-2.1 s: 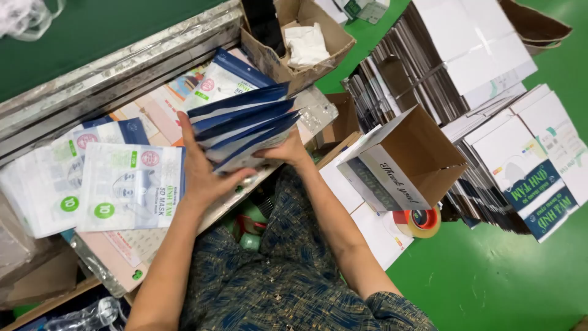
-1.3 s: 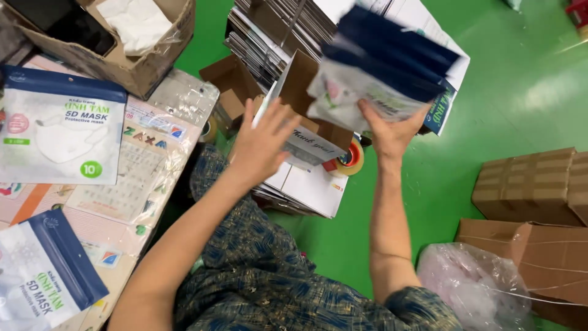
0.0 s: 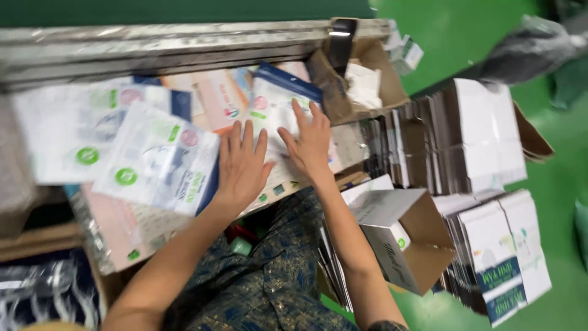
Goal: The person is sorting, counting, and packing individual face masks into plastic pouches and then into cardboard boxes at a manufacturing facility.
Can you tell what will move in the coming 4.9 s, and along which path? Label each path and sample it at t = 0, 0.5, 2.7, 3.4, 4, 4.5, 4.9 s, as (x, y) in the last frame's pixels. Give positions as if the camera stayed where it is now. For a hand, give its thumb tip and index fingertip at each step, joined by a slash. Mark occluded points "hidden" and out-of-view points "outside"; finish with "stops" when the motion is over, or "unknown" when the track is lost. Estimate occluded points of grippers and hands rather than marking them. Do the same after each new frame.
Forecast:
stack of filled mask pouches: (285, 106) (278, 99) (278, 85) stops
bundle of white masks: hidden outside outside (299, 119) (258, 153) (261, 177) (273, 132)
white and blue mask pouch: (161, 161) (135, 140) (126, 116) (126, 116) (126, 116) (126, 116) (117, 107)
left hand: (271, 164)/(260, 130) (151, 118)/(120, 95) outside (224, 165)/(228, 143) (252, 165)/(242, 132) (247, 182)/(250, 169) (184, 106)/(167, 100)
right hand: (288, 133)/(301, 106) (287, 130)/(294, 108) outside/(129, 195) (297, 123)/(302, 112) (259, 156)/(264, 125) (245, 172)/(255, 120) (256, 147)/(263, 133)

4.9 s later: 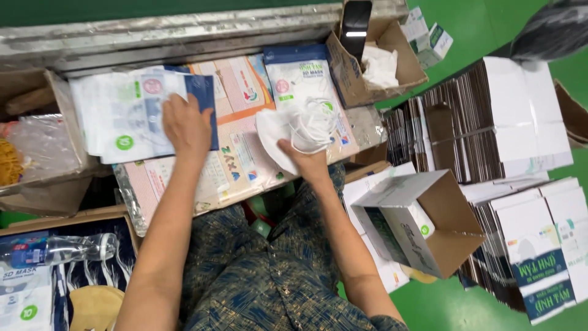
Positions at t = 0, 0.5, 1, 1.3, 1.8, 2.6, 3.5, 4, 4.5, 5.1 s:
bundle of white masks: (296, 133) (274, 124) hidden hidden hidden hidden hidden hidden hidden hidden
white and blue mask pouch: (154, 112) (219, 134) (276, 147) (268, 166) (288, 160) (299, 88) stops
bundle of white masks: hidden outside outside hidden hidden outside (341, 108) (280, 160) (279, 178) (288, 145)
white and blue mask pouch: hidden (181, 121) (181, 121) (181, 121) (181, 121) (181, 121) (181, 121) (181, 121) (181, 121) (200, 121)
left hand: (213, 110)/(198, 105) (235, 128)/(235, 123) (285, 154)/(281, 123) (281, 168)/(281, 128) (294, 147)/(291, 145) outside (234, 140)/(242, 126) (274, 175)/(269, 140) (275, 191)/(281, 146) (242, 139)/(240, 129)
right hand: (279, 148)/(286, 135) (261, 136)/(265, 121) (293, 157)/(296, 154) (289, 163)/(288, 150) (299, 151)/(305, 148) (306, 100)/(322, 75) (327, 123)/(342, 106) (280, 166)/(300, 126) (260, 178)/(270, 134) (277, 159)/(286, 140)

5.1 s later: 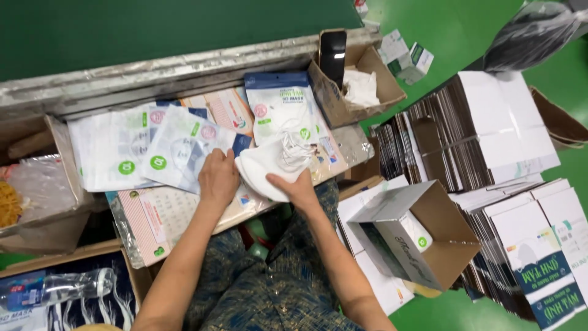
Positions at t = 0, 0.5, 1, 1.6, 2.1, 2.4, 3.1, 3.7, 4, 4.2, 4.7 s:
bundle of white masks: (276, 164) (268, 160) (266, 177) hidden hidden hidden hidden hidden hidden hidden hidden
white and blue mask pouch: (193, 150) (223, 157) (244, 167) (260, 198) (275, 192) (265, 173) (285, 112) stops
left hand: (234, 163)/(231, 154) (231, 158)/(231, 148) (272, 173)/(256, 138) (275, 194)/(269, 171) (279, 186)/(275, 181) (253, 144)/(256, 144) (261, 178)/(256, 183) (263, 171)/(260, 173) (261, 174)/(259, 176) (262, 179)/(259, 179) (216, 117)/(217, 129)
right hand: (269, 179)/(276, 160) (260, 168)/(263, 157) (271, 181)/(268, 163) (285, 187)/(283, 182) (286, 183)/(291, 181) (279, 178)/(312, 129) (255, 147)/(268, 154) (263, 131)/(263, 150) (260, 135)/(261, 153) (263, 137)/(262, 155) (269, 135)/(264, 144)

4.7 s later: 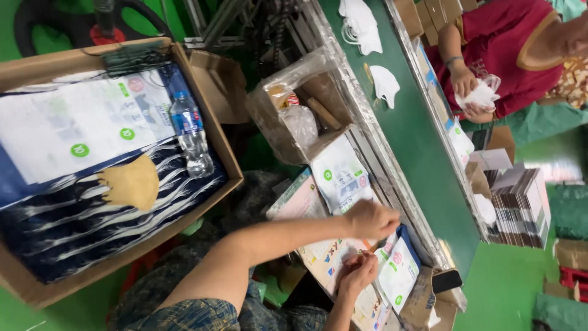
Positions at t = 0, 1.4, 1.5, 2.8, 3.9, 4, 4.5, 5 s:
single white mask: (384, 85) (397, 248) (395, 248) (399, 253) hidden hidden hidden hidden
bundle of white masks: (360, 24) (360, 24) (360, 24) (399, 53) outside (422, 322) (362, 298) (364, 291)
left hand: (395, 223)/(384, 226) (367, 235)/(370, 233) (368, 236)/(373, 233) (378, 88)/(393, 41) (351, 266)/(352, 257) (349, 290)/(359, 273) (337, 299)/(362, 260) (338, 293)/(365, 255)
right hand: (374, 256)/(363, 254) (363, 252)/(371, 242) (361, 251)/(364, 242) (368, 272)/(370, 264) (402, 327)/(411, 324) (400, 321)/(408, 322) (330, 289)/(355, 281) (328, 277)/(355, 268)

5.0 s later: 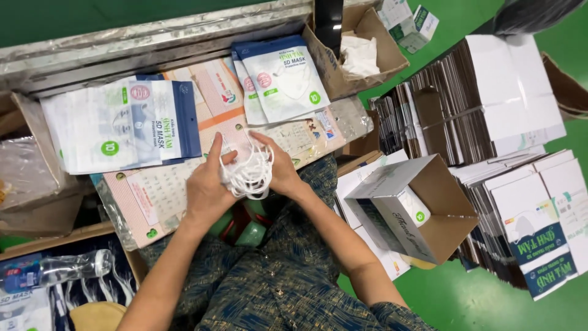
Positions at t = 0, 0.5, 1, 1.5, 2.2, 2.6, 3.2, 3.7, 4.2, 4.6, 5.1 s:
bundle of white masks: (248, 168) (265, 153) (252, 143) (260, 146) hidden hidden hidden hidden hidden hidden hidden
white and blue mask pouch: (145, 123) (149, 133) (176, 140) (191, 146) (256, 158) (261, 145) (269, 100) (280, 83) stops
bundle of white masks: hidden hidden hidden hidden hidden hidden outside outside (227, 123) (310, 129) (270, 159)
left hand: (252, 185)/(222, 140) (209, 123)/(207, 115) (223, 148)/(219, 141) (230, 149)/(226, 146) (263, 152)/(253, 122) (264, 143)/(262, 130) (233, 69)/(234, 63) outside (216, 130)/(209, 108) (226, 178)/(238, 140) (262, 181)/(251, 147)
right hand: (245, 176)/(252, 140) (261, 162)/(266, 145) (245, 160)/(251, 142) (244, 154)/(248, 140) (273, 161)/(274, 156) (281, 143)/(269, 130) (269, 118)/(323, 65) (284, 92)/(292, 69) (249, 118)/(250, 72) (315, 127)/(327, 111) (270, 173)/(285, 134)

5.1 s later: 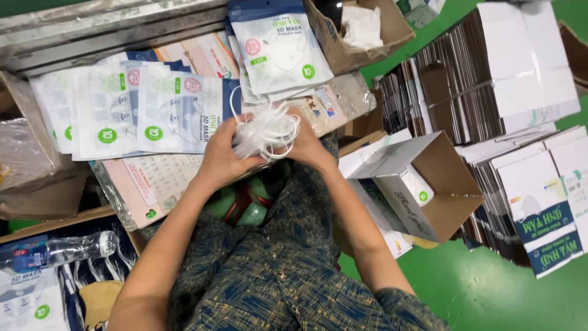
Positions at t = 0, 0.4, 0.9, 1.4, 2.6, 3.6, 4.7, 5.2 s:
stack of filled mask pouches: (278, 50) (278, 50) (278, 50) (278, 50) (278, 50) (270, 58) (321, 130) (464, 181)
bundle of white masks: (266, 131) (264, 150) (287, 116) (228, 109) hidden hidden hidden hidden
white and blue mask pouch: (187, 112) (187, 112) (175, 107) (193, 127) (264, 147) (271, 49) hidden hidden
left hand: (259, 155)/(246, 119) (264, 161)/(261, 140) (227, 118)/(219, 113) (185, 118)/(183, 115) (266, 139)/(267, 126) (267, 51)/(258, 50) (320, 151)/(320, 81) (386, 189)/(388, 139)
right hand: (268, 147)/(283, 105) (256, 147)/(254, 118) (275, 136)/(282, 118) (218, 127)/(224, 114) (285, 145)/(287, 120) (282, 55)/(315, 36) (349, 143)/(334, 123) (467, 201)/(517, 187)

